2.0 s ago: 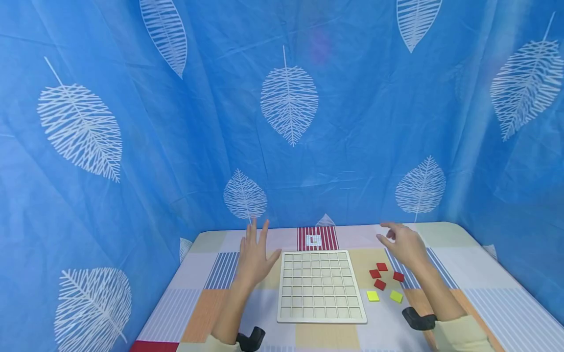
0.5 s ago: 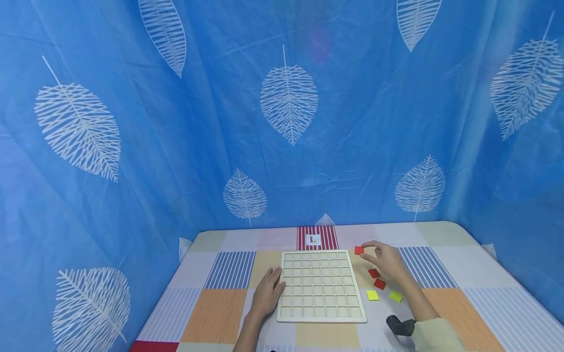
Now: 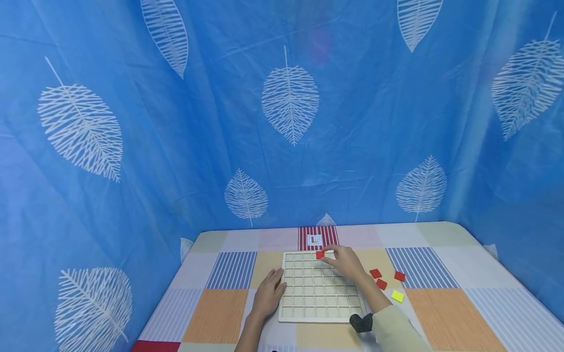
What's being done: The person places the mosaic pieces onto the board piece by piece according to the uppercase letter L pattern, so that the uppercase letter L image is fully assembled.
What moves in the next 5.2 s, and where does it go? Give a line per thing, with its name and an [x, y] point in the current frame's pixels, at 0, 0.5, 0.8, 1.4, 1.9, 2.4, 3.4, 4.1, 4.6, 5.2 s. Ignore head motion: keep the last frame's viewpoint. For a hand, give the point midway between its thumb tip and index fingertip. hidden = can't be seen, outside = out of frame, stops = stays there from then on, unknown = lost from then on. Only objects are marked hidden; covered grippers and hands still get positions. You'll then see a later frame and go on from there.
red square mosaic tile: [320, 254] [308, 263] stops
red square mosaic tile: [399, 277] [399, 277] [399, 277] [399, 277] [399, 275] [382, 269] [309, 269] stops
right hand: [324, 256] [311, 265] [310, 264] [349, 259] [401, 276] [384, 272] [310, 270] [316, 268] [362, 262] [380, 271]

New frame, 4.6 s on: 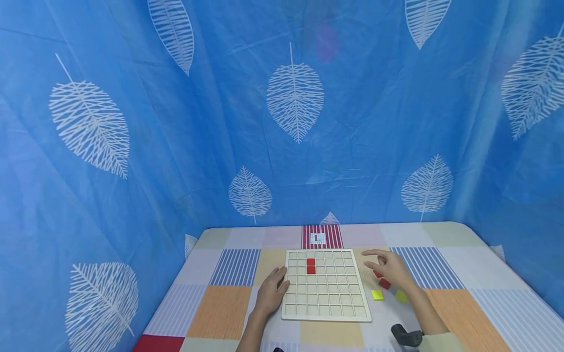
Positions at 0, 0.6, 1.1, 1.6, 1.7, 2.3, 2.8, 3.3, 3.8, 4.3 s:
red square mosaic tile: [377, 274] [377, 274] [379, 272] [371, 262] [367, 260] [329, 261] [312, 277] stops
right hand: [366, 261] [384, 271] [385, 273] [377, 265] [374, 263] [334, 263] [316, 277] [315, 279] [328, 277] [369, 275]

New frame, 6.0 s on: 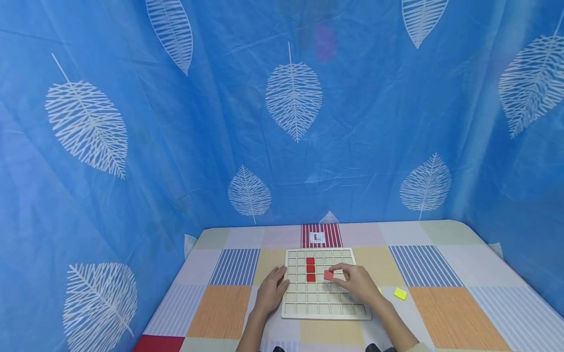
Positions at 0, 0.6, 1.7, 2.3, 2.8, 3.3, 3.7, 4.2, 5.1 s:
red square mosaic tile: [329, 275] [312, 285] stops
yellow square mosaic tile: [377, 293] [377, 293] hidden [376, 292] [376, 289] [358, 275] [331, 277] [323, 284] [322, 286]
right hand: [332, 277] [314, 286] [357, 281] [382, 293] [382, 291] [363, 278] [336, 279] [326, 285] [327, 287]

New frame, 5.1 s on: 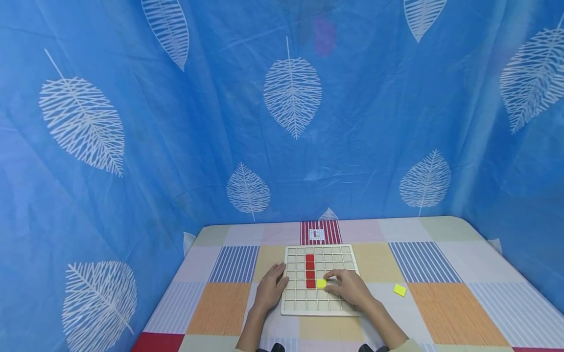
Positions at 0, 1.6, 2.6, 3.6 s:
yellow square mosaic tile: [400, 289] [400, 289] [343, 275] hidden
right hand: [326, 284] [403, 293] [346, 277] unknown

